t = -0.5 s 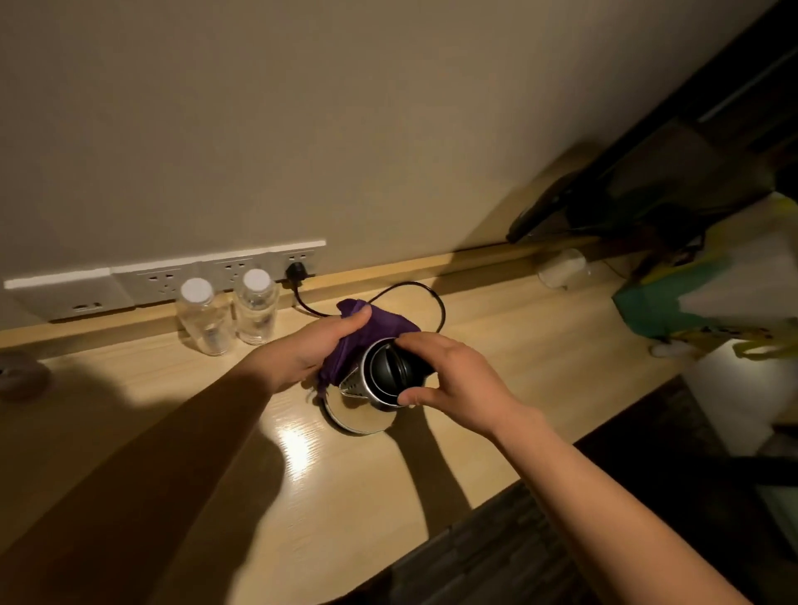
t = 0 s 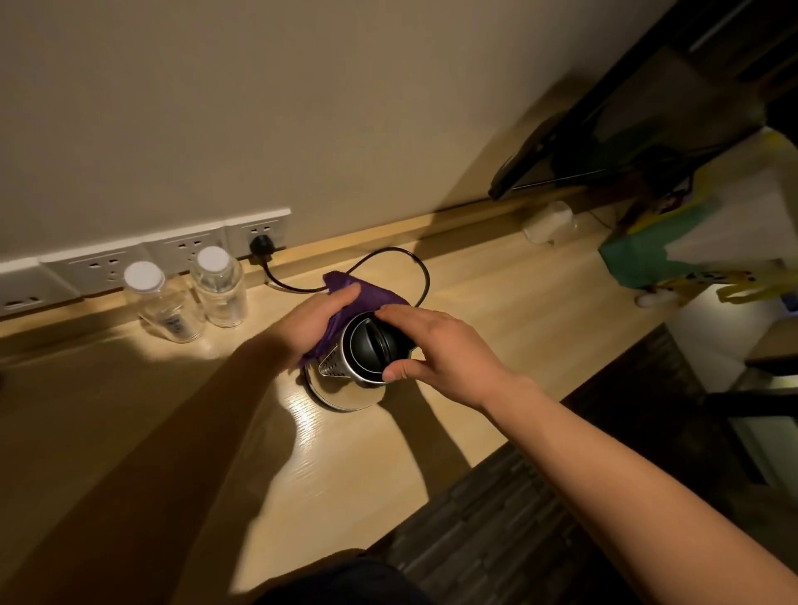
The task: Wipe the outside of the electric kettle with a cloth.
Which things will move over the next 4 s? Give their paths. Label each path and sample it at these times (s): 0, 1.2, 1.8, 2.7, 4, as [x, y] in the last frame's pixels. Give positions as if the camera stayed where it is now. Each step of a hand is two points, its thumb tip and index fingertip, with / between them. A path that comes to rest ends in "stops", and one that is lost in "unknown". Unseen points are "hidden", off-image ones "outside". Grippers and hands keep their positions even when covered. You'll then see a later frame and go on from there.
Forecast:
purple cloth: [349, 307] [340, 308] [309, 363] [312, 396] [166, 476]
left hand: [357, 288]/[372, 313] [337, 280]/[358, 311] [313, 363]/[325, 345] [325, 394]/[322, 377] [123, 498]/[131, 438]
right hand: [382, 373]/[378, 311] [347, 370]/[383, 332] [341, 368]/[382, 335] [343, 373]/[378, 329] [195, 415]/[178, 419]

